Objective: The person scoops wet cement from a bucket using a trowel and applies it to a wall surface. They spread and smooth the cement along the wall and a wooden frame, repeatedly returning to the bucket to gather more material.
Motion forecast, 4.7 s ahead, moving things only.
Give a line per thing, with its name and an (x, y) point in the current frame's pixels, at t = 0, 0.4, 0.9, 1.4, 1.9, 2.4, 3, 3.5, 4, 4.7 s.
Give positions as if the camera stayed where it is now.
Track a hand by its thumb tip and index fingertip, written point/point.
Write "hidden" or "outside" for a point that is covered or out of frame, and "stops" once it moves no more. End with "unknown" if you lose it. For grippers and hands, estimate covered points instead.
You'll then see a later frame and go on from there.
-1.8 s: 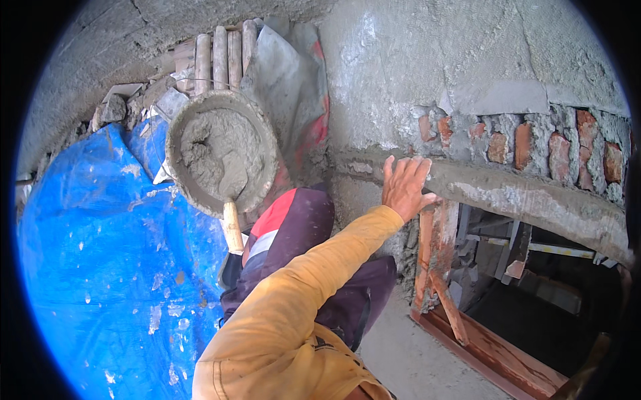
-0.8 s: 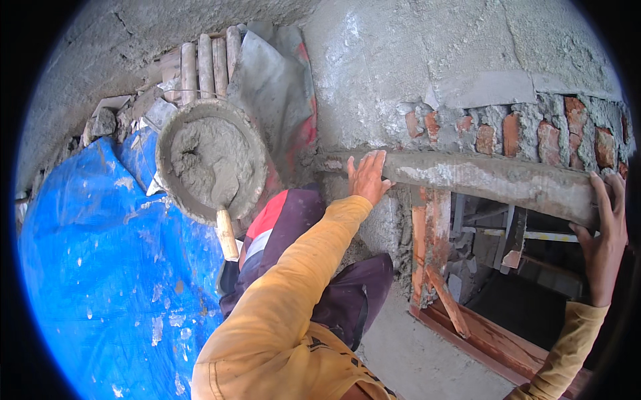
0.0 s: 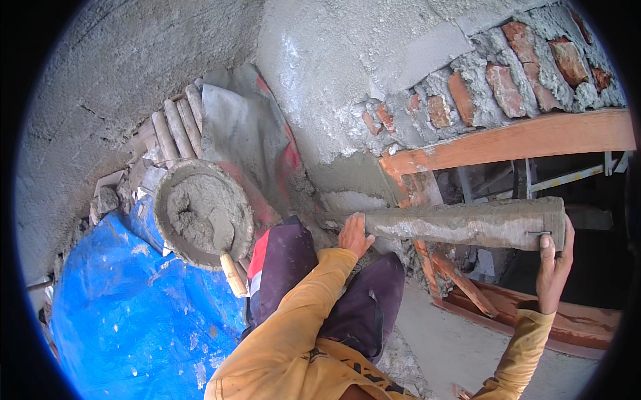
long cement-coated screed board: (446, 223) (455, 228) (458, 316) outside outside hidden (609, 262) (590, 134) (588, 138) (585, 113)
left hand: (370, 237)/(360, 214) (346, 263)/(333, 243) (168, 394)/(152, 386) (309, 329)/(271, 300) (217, 278)/(195, 257) (453, 316)/(392, 328) (564, 18)/(512, 25) (572, 34)/(510, 32) (561, 13)/(499, 33) unknown
right hand: (544, 235)/(559, 211) (510, 246)/(523, 223) (468, 358)/(485, 333) outside/(546, 392) outside unknown

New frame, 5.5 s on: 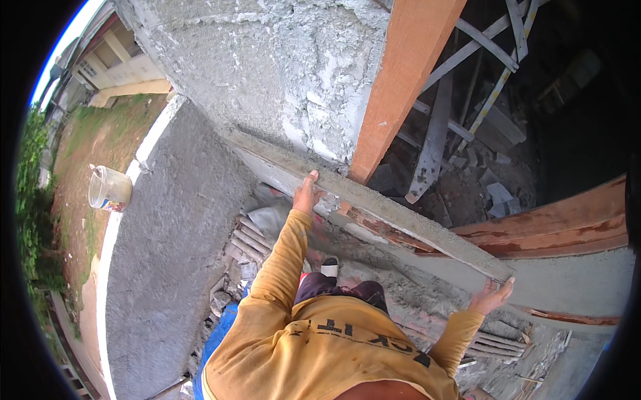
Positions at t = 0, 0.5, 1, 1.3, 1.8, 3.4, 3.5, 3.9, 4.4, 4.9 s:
long cement-coated screed board: (366, 201) (395, 254) (296, 191) (223, 217) (204, 205) (203, 212) stops
left hand: (315, 172)/(320, 177) (331, 241)/(343, 243) (246, 238)/(260, 240) (260, 312)/(261, 316) (287, 335)/(291, 337) (362, 349)/(362, 339) (375, 369)/(376, 356) outside outside outside/(498, 399)
right hand: (513, 282)/(513, 277) (539, 288)/(548, 265) (282, 182)/(302, 144) (202, 206)/(210, 182) (170, 190)/(177, 168) (422, 295)/(425, 296) (425, 294)/(427, 294) (428, 279)/(429, 278) (436, 292)/(436, 294) (441, 291)/(441, 292)

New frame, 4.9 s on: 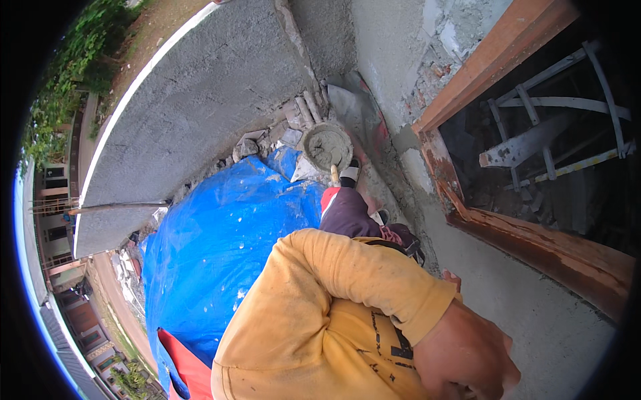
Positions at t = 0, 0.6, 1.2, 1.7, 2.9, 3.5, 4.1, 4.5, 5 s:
wooden-handled trowel: (334, 166) (334, 166) (334, 166) (334, 166) (340, 147) (334, 163) (336, 157) (330, 156) (336, 153)
left hand: outside (324, 206)/(320, 206) (332, 185)/(328, 187) (336, 193)/(328, 193) (361, 223)/(348, 223) (361, 225)/(349, 224) (360, 225)/(349, 225) (354, 225)/(342, 221) (352, 223)/(339, 218)
right hand: (445, 268)/(443, 271) (449, 255)/(449, 252) (429, 219)/(431, 221) (373, 177)/(379, 180) (351, 165)/(353, 161) (347, 178)/(350, 171) (343, 166)/(346, 163) (346, 170)/(352, 166) (355, 165)/(358, 164)

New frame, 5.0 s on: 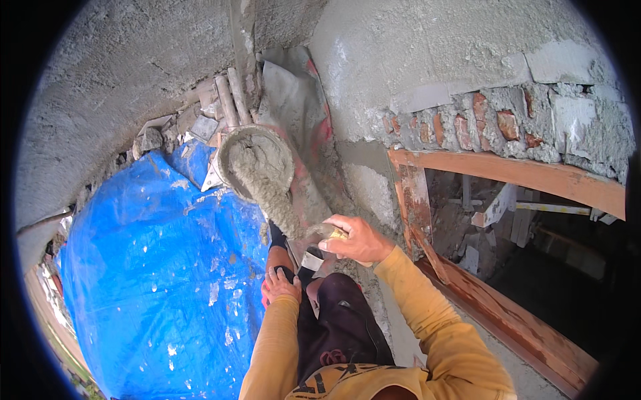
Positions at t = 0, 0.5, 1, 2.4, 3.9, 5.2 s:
wooden-handled trowel: (290, 215) (390, 153) (264, 169) (299, 157) (342, 158) (428, 131)
left hand: (296, 279)/(277, 269) (304, 288)/(286, 279) (306, 294)/(288, 287) stops
right hand: (325, 242)/(324, 229) (423, 195)/(429, 180) (275, 185)/(278, 177) (341, 176)/(346, 164) (379, 188)/(383, 180) (447, 167)/(446, 162)

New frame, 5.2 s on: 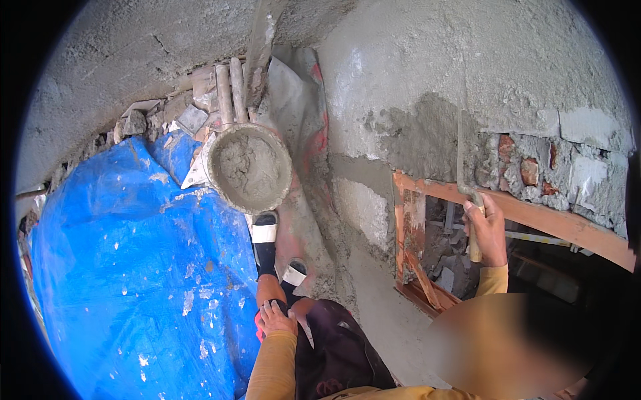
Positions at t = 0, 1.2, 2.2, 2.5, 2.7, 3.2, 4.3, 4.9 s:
round cement bucket: (248, 168) (248, 168) (248, 168) (248, 168) (248, 168) (257, 159) (464, 379) (398, 317)
wooden-handled trowel: (464, 168) (246, 241) (443, 288) (403, 265) (385, 259) (360, 315) (358, 290) (449, 350)
left hand: (292, 314)/(273, 303) (284, 317)/(264, 306) (232, 318)/(220, 312) (222, 295)/(212, 295) (222, 245)/(208, 244) (226, 176)/(221, 183) (349, 354)/(332, 346) (272, 306)/(258, 303)
right hand: (468, 204)/(465, 197) (297, 273)/(300, 253) (439, 327)/(441, 318) (409, 298)/(413, 292) (391, 292)/(393, 291) (363, 338)/(367, 343) (386, 326)/(386, 306) (483, 370)/(481, 339)

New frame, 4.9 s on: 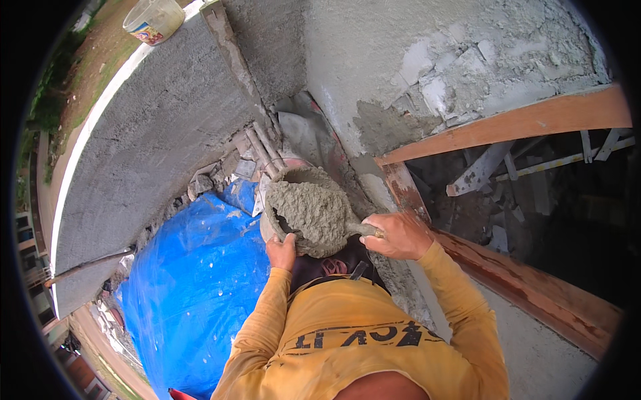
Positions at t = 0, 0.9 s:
round cement bucket: (302, 208) (319, 240)
left hand: (288, 235)/(285, 238) (316, 258)/(310, 258)
right hand: (368, 241)/(369, 225) (347, 241)/(352, 233)

